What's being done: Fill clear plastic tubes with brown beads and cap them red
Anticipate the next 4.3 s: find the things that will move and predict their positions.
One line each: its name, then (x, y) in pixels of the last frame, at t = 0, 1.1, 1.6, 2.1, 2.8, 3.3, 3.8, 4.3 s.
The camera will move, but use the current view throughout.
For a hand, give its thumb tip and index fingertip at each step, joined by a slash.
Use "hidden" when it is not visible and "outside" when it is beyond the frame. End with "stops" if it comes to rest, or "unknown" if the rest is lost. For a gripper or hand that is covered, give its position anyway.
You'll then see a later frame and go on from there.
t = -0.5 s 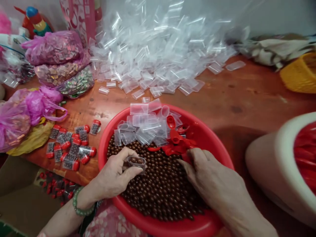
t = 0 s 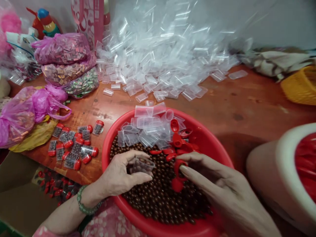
clear plastic tube with brown beads: (141, 167) (132, 157) (135, 159) (142, 167) (143, 169) (147, 173) (145, 171) (144, 168)
red plastic cap: (180, 171) (164, 173) (153, 168) (174, 163) (159, 165) (154, 172) (157, 160) (150, 159)
left hand: (155, 180)/(152, 162) (151, 164)/(144, 159) (152, 168)/(148, 163) (156, 176)/(155, 172) (154, 179)/(151, 178) (153, 181)/(152, 181) (154, 181)/(154, 179) (154, 178)/(153, 175)
right hand: (180, 166)/(177, 160) (162, 177)/(161, 171) (159, 175)/(150, 166) (174, 170)/(172, 155) (171, 174)/(155, 164) (170, 177)/(147, 171) (161, 166)/(157, 155) (153, 164)/(152, 157)

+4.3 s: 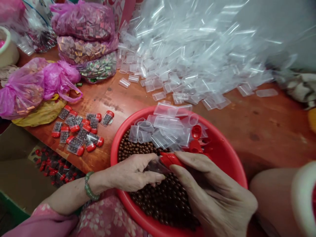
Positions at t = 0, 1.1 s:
red plastic cap: (170, 159) (159, 157)
left hand: (167, 179)/(166, 176) (174, 178)/(161, 179)
right hand: (171, 165)/(175, 158) (147, 169)/(156, 146)

